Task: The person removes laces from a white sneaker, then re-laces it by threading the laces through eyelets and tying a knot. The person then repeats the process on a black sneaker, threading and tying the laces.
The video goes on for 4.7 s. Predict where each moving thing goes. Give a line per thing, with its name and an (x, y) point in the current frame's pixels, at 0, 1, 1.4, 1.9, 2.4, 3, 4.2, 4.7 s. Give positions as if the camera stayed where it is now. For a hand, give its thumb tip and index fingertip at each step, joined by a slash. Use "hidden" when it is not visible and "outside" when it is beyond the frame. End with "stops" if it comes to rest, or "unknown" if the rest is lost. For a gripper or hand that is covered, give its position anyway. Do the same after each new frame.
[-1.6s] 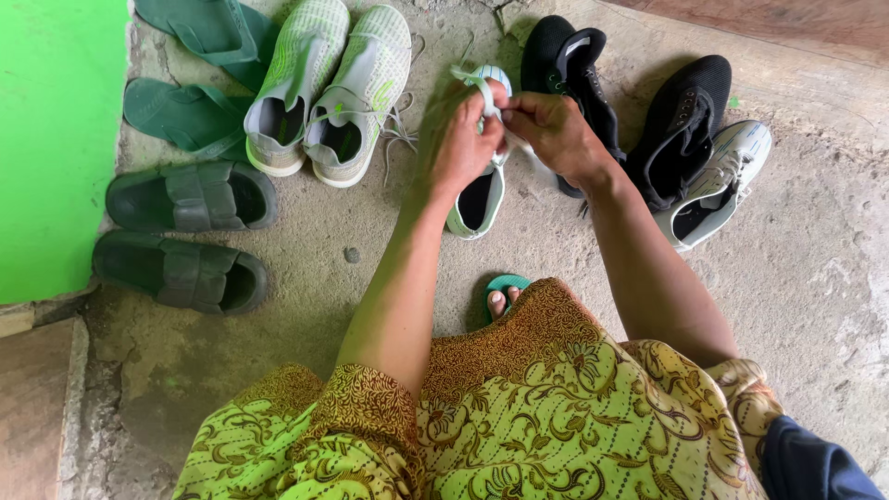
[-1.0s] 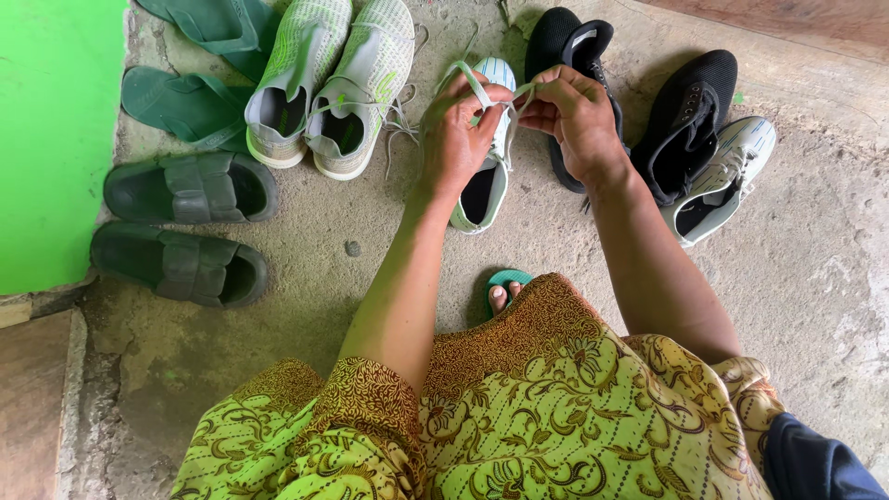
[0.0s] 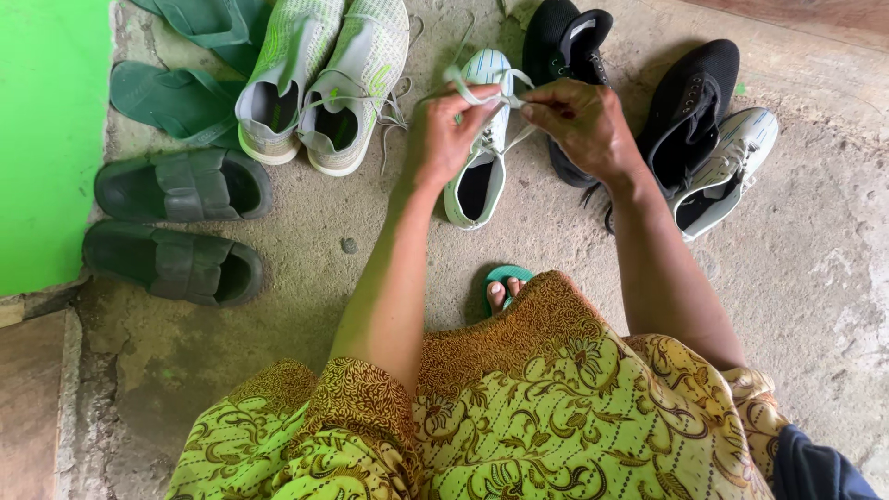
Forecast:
white shoelace: (504, 97) (489, 140) (491, 143) (491, 147) (483, 144) (486, 137) (487, 120) (502, 126)
left hand: (489, 109)/(495, 100) (364, 160)/(370, 160) (438, 160)/(427, 129) (466, 164)/(457, 166) (458, 136)/(458, 149) (467, 114)/(471, 110) (495, 124)/(501, 124) (461, 98)/(465, 124)
right hand: (528, 109)/(528, 104) (621, 81)/(611, 87) (523, 134)/(517, 120) (510, 151)/(510, 154) (553, 184)/(556, 175) (527, 155)/(524, 161) (496, 143)/(494, 133) (576, 88)/(569, 86)

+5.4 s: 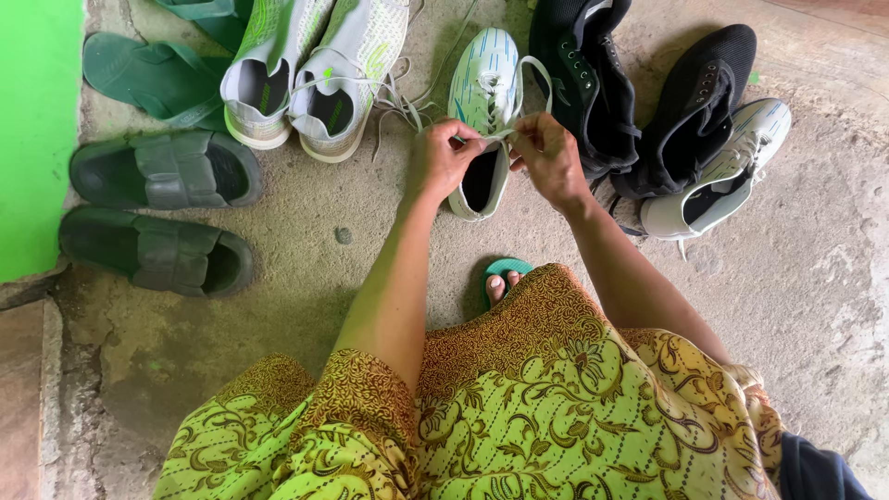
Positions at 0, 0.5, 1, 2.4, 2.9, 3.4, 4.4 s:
white shoelace: (499, 133) (494, 129) (493, 139) (492, 114) (493, 103) (494, 118) (501, 123)
left hand: (480, 142)/(475, 146) (467, 127)/(465, 123) (347, 10)/outside (483, 116)/(498, 102) (482, 119)/(493, 127) (492, 123)/(494, 100) (483, 141)/(495, 116)
right hand: (513, 135)/(512, 135) (521, 126)/(525, 124) (677, 38)/(684, 20) (503, 121)/(496, 123) (506, 102)/(503, 97) (493, 135)/(501, 137) (504, 134)/(498, 137)

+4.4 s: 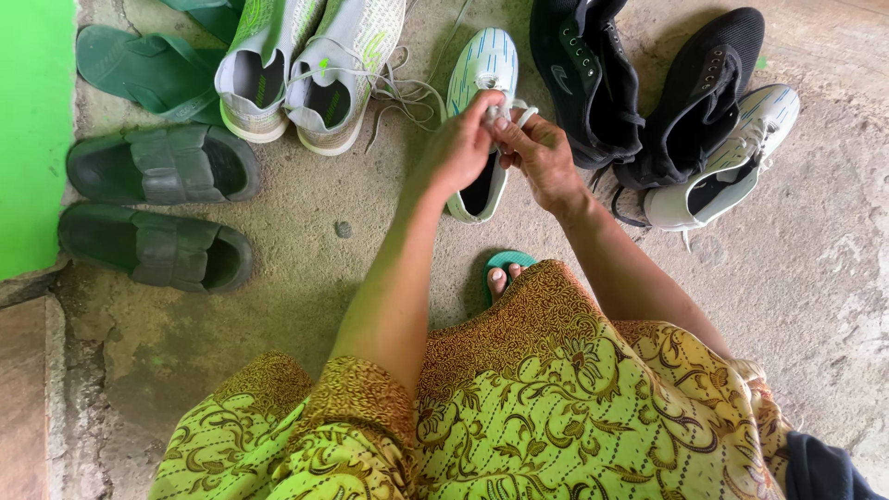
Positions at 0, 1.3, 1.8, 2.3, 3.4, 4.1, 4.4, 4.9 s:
white shoelace: (500, 112) (493, 115) (493, 110) (497, 107) (486, 111) (485, 123) (493, 121) (493, 124)
left hand: (481, 132)/(493, 105) (486, 118)/(494, 135) (470, 105)/(479, 112) (464, 110)/(471, 100) (486, 119)/(492, 130) (484, 124)/(489, 126) (491, 137)/(492, 133) (490, 127)/(499, 112)
right hand: (503, 124)/(496, 128) (504, 120)/(506, 116) (514, 146)/(526, 109) (519, 109)/(516, 108) (516, 98)/(504, 91) (508, 146)/(502, 146) (514, 128)/(505, 120) (498, 128)/(487, 119)

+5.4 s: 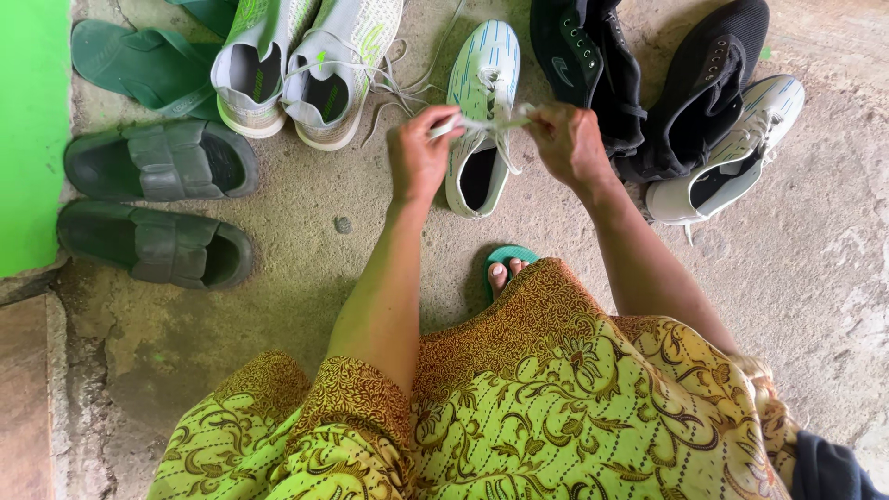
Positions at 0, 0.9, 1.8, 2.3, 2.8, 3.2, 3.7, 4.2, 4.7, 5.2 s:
left hand: (453, 119)/(457, 108) (492, 97)/(489, 102) (449, 85)/(450, 86) (412, 80)/(414, 82) (422, 98)/(408, 94) (443, 106)/(441, 109) (472, 151)/(465, 150) (466, 148)/(461, 151) (480, 171)/(463, 181) (459, 139)/(454, 167)
right hand: (528, 118)/(529, 122) (490, 131)/(494, 113) (478, 147)/(481, 131) (512, 149)/(508, 149) (514, 119)/(519, 109) (479, 135)/(482, 134) (538, 90)/(529, 86) (505, 123)/(513, 137) (492, 124)/(503, 127) (507, 109)/(507, 120)

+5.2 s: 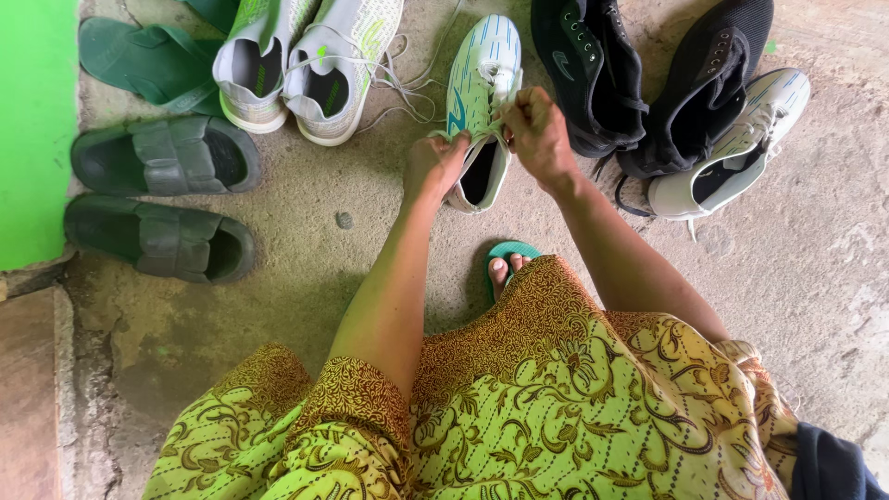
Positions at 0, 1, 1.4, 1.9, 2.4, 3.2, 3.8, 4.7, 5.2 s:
white shoelace: (493, 122) (495, 125) (476, 104) (489, 100) (486, 104) (482, 114) (492, 121) (496, 118) (488, 115)
left hand: (462, 135)/(457, 162) (456, 94)/(459, 98) (497, 126)/(496, 129) (477, 103)/(486, 126) (490, 123)/(495, 110) (464, 136)/(474, 124) (485, 130)/(468, 139) (477, 101)/(490, 111) (503, 128)/(499, 117)
right hand: (510, 104)/(509, 115) (528, 89)/(531, 97) (485, 104)/(482, 94) (542, 61)/(535, 71) (520, 83)/(508, 79) (499, 118)/(493, 114) (514, 120)/(518, 117) (527, 102)/(518, 98) (485, 99)/(480, 99)

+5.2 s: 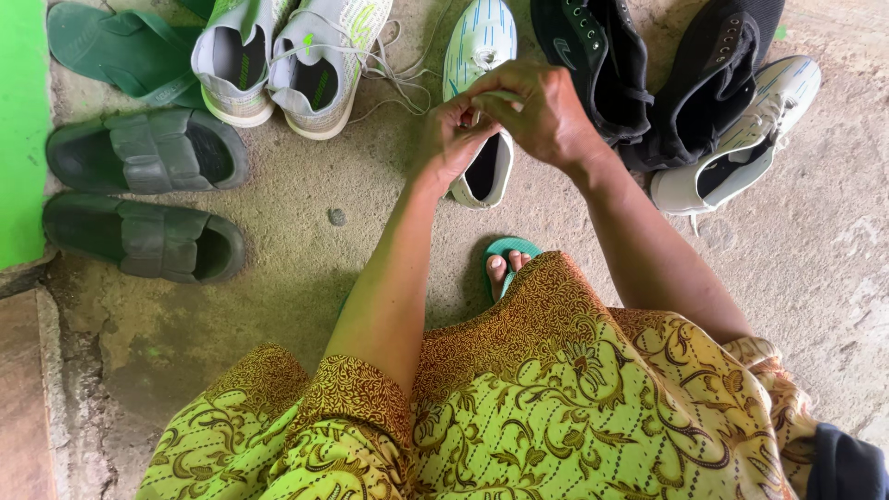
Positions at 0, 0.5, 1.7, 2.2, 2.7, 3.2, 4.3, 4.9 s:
white sneaker with blue streaks: (479, 103) (479, 103) (479, 103) (479, 103) (479, 103) (479, 103) (486, 75) (423, 42)
white shoelace: (486, 108) (481, 109) (483, 118) (494, 116) (493, 117) (494, 118) (510, 60) (438, 27)
left hand: (501, 122)/(497, 109) (473, 99)/(493, 109) (483, 123)/(482, 113) (482, 105)/(483, 80) (484, 116)/(480, 101) (482, 113)/(485, 100) (434, 105)/(443, 92) (490, 106)/(489, 95)
right hand: (483, 92)/(478, 91) (499, 97)/(489, 91) (523, 109)/(511, 125) (497, 102)/(492, 105) (497, 111)/(492, 110) (500, 101)/(498, 103) (527, 112)/(528, 68) (529, 107)/(526, 93)

